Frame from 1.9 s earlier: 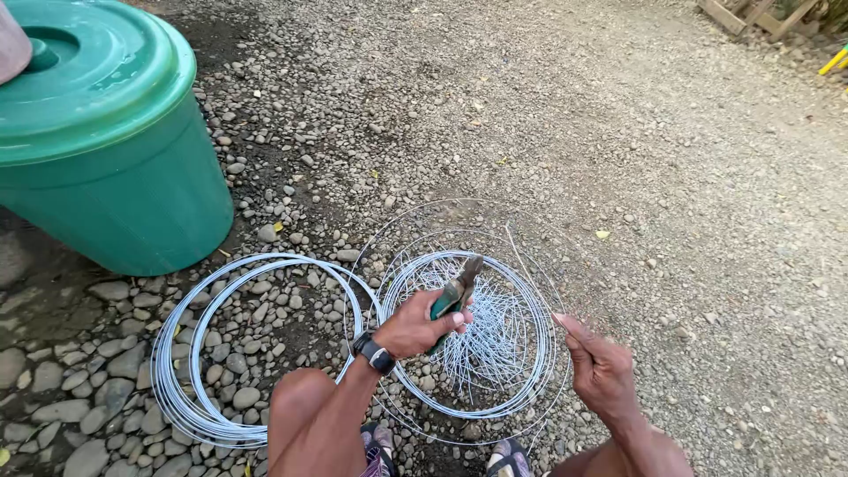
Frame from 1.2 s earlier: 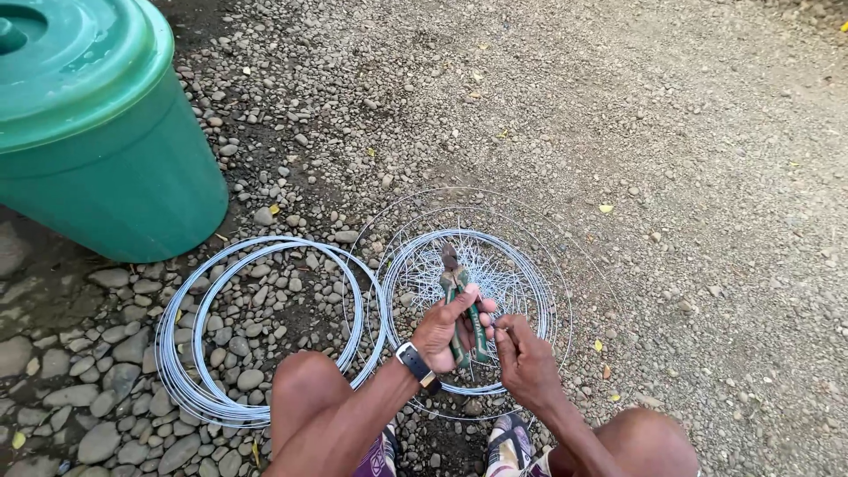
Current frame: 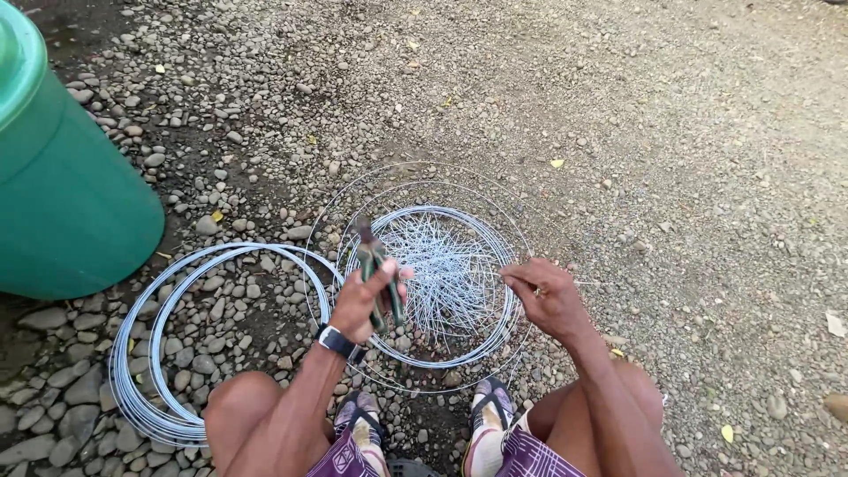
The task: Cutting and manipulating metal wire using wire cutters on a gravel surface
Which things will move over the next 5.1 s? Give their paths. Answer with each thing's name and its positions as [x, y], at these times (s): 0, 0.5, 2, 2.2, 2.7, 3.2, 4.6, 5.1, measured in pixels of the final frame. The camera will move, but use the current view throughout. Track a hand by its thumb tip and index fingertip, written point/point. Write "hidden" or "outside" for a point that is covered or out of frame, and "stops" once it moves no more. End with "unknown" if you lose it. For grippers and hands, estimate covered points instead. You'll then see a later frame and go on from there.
green-handled wire cutters: [375, 266] [426, 277] [437, 297] [442, 307] [448, 305] [449, 287] [385, 251] [398, 256]
long loose strand of metal wire: [501, 273] [468, 251] [475, 289] [478, 301] [482, 301] [490, 284] [462, 313] [545, 254]
left hand: [391, 257]/[396, 268] [432, 300]/[424, 299] [450, 323]/[440, 328] [449, 329]/[437, 335] [448, 328]/[443, 333] [448, 304]/[435, 310] [399, 241]/[406, 249] [407, 254]/[413, 261]
right hand: [507, 280]/[501, 278] [475, 256]/[467, 251] [484, 297]/[470, 297] [489, 308]/[481, 315] [491, 306]/[480, 313] [499, 289]/[486, 285] [466, 309]/[465, 323] [492, 278]/[513, 256]

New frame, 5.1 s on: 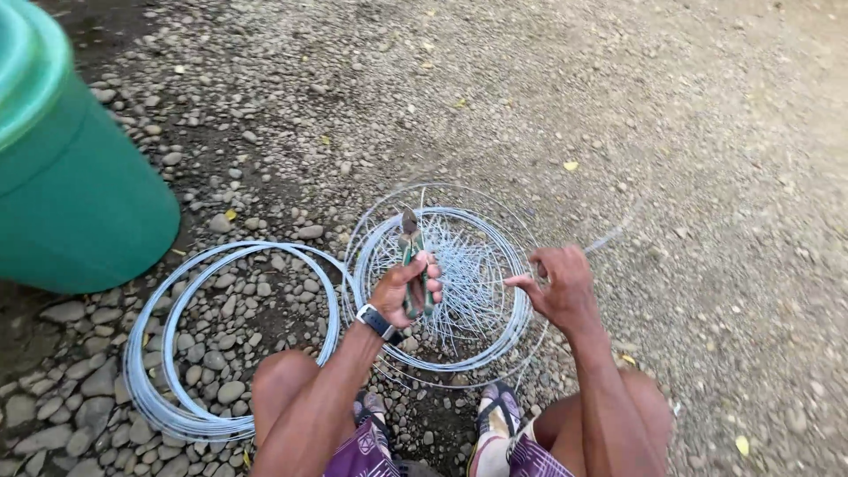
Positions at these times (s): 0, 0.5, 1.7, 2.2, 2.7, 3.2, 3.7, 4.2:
green-handled wire cutters: [413, 254] [464, 301] [460, 291] [459, 293] [460, 307] [464, 309] [465, 291] [475, 294]
long loose strand of metal wire: [563, 260] [554, 266] [490, 264] [484, 274] [485, 295] [486, 288] [491, 275] [499, 259]
left hand: [422, 254]/[428, 261] [475, 317]/[468, 325] [459, 313]/[450, 313] [459, 310]/[449, 317] [467, 330]/[456, 330] [476, 329]/[464, 334] [476, 313]/[465, 317] [491, 307]/[485, 313]
right hand: [507, 282]/[530, 260] [510, 289]/[539, 255] [496, 277]/[492, 265] [490, 285]/[483, 276] [487, 294]/[494, 312] [496, 291]/[496, 306] [497, 276]/[490, 285] [500, 258]/[498, 253]

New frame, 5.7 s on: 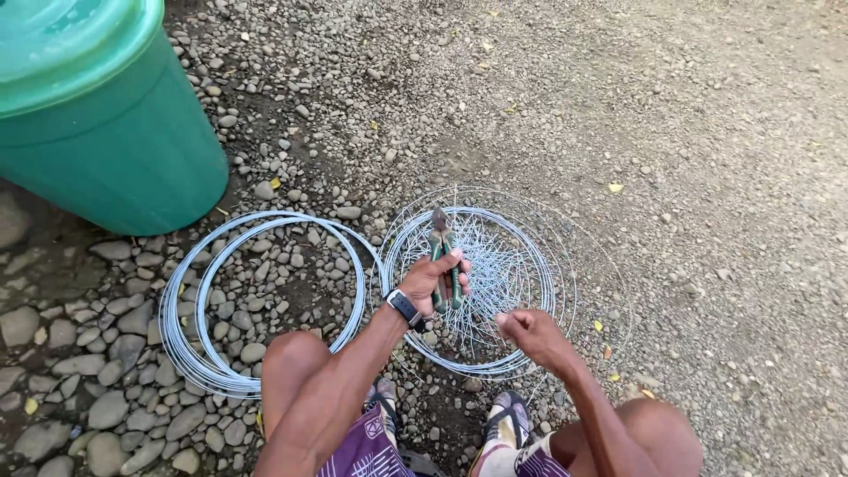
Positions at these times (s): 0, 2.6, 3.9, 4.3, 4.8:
green-handled wire cutters: [444, 254] [455, 262] [500, 285] [490, 298] [504, 307]
long loose strand of metal wire: [498, 319] hidden [528, 265] [544, 303] [561, 318]
left hand: [461, 250]/[462, 260] [405, 285]/[407, 278] [502, 306]/[487, 310] [497, 327]/[480, 327] [504, 328]/[492, 326]

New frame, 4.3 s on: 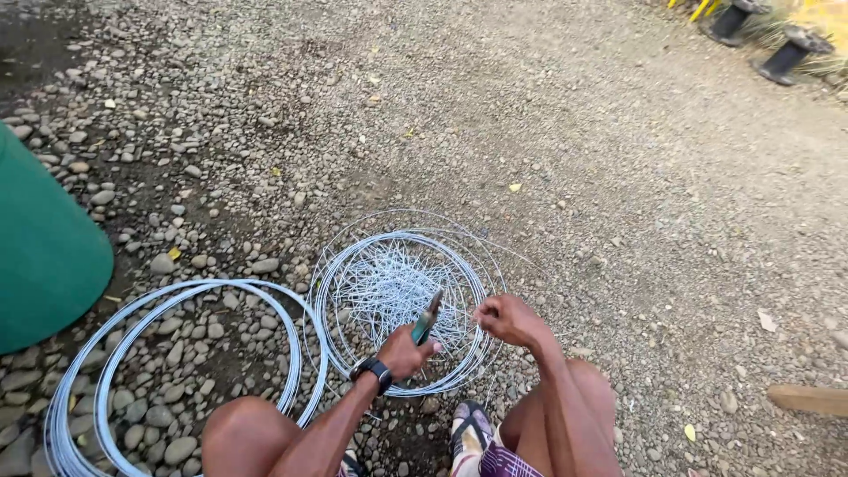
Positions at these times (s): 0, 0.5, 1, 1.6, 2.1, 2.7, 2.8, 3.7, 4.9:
green-handled wire cutters: [425, 322] [443, 325] [434, 307] [428, 304] [416, 303] [354, 281] [357, 282] [360, 288] [427, 318]
long loose strand of metal wire: [476, 314] [495, 322] [499, 308] [468, 280] [432, 283] [439, 327] [451, 315] [465, 291] [447, 300]
left hand: [439, 349]/[423, 354] [447, 346]/[436, 347] [437, 326]/[427, 326] [438, 324]/[433, 329] [438, 304]/[436, 312] [366, 272]/[373, 279] [369, 276]/[376, 285] [382, 304]/[384, 313] [432, 341]/[421, 343]
right hand: [477, 321]/[479, 327] [500, 330]/[495, 334] [500, 310]/[493, 307] [469, 282]/[461, 274] [435, 288]/[425, 275] [438, 325]/[444, 333] [449, 319]/[453, 317] [469, 297]/[466, 293] [448, 303]/[446, 305]

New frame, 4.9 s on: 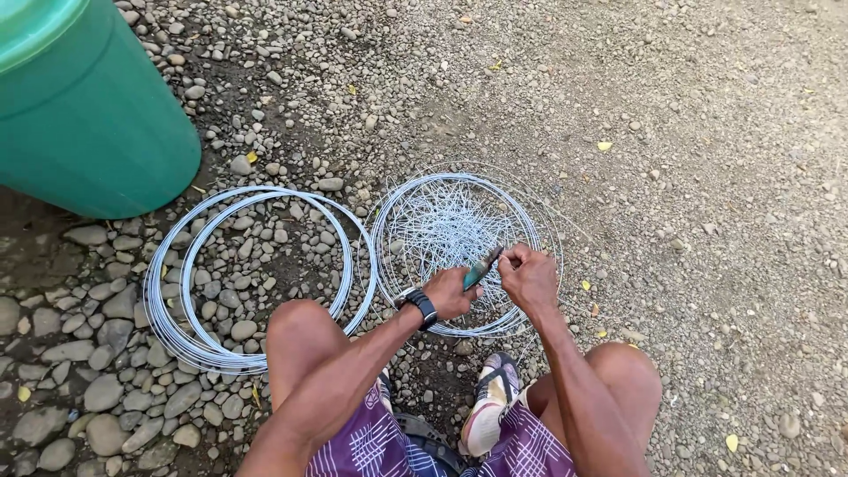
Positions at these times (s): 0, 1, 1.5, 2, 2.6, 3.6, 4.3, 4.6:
green-handled wire cutters: [478, 270] [480, 284] [479, 262] [481, 258] [411, 217] [443, 263] [424, 225] [445, 228]
long loose strand of metal wire: [504, 257] [513, 279] [505, 249] [494, 246] [473, 266] [570, 227] [523, 241] [532, 216]
left hand: [480, 294]/[467, 294] [476, 309]/[469, 307] [462, 288]/[467, 273] [501, 268]/[499, 269] [430, 214]/[437, 221] [455, 268]/[452, 281] [440, 231]/[437, 247] [451, 250]/[449, 259]
right hand: [504, 260]/[501, 261] [516, 285]/[509, 287] [513, 251]/[503, 250] [505, 240]/[494, 233] [480, 255]/[472, 274] [499, 277]/[528, 236] [523, 248]/[522, 245] [534, 219]/[529, 217]

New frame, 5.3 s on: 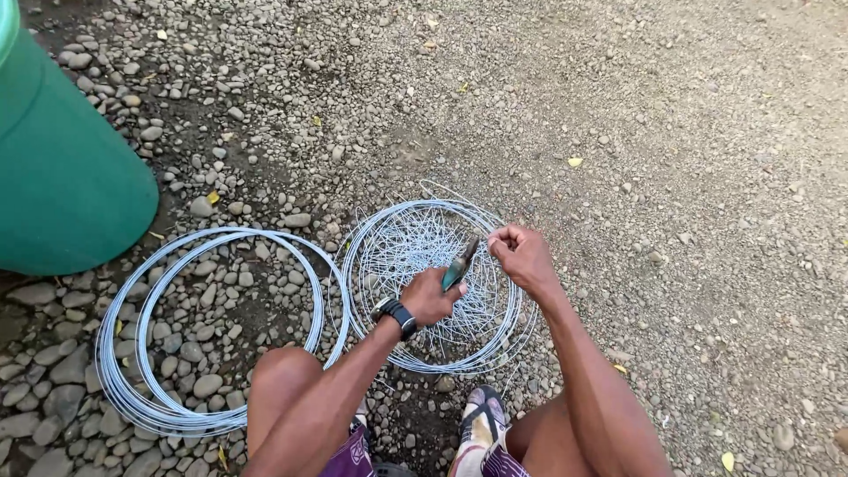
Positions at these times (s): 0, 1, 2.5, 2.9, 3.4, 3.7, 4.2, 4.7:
green-handled wire cutters: [457, 268] [456, 267] [467, 289] [453, 276] [458, 262] [464, 266] [444, 234] [433, 260]
long loose strand of metal wire: [489, 241] [473, 243] [489, 247] [483, 246] [525, 295] [525, 295] [525, 295] hidden
left hand: [462, 288]/[447, 297] [465, 290]/[457, 305] [471, 308]/[460, 313] [444, 285]/[439, 286] [440, 247]/[437, 244] [448, 252]/[443, 248] [455, 249]/[474, 254] [451, 268]/[457, 278]
right hand: [491, 244]/[487, 241] [474, 251]/[473, 257] [489, 241]/[497, 248] [474, 237]/[492, 252] [527, 215]/[533, 229] [508, 228]/[517, 231] [428, 268]/[413, 257] [460, 238]/[466, 200]

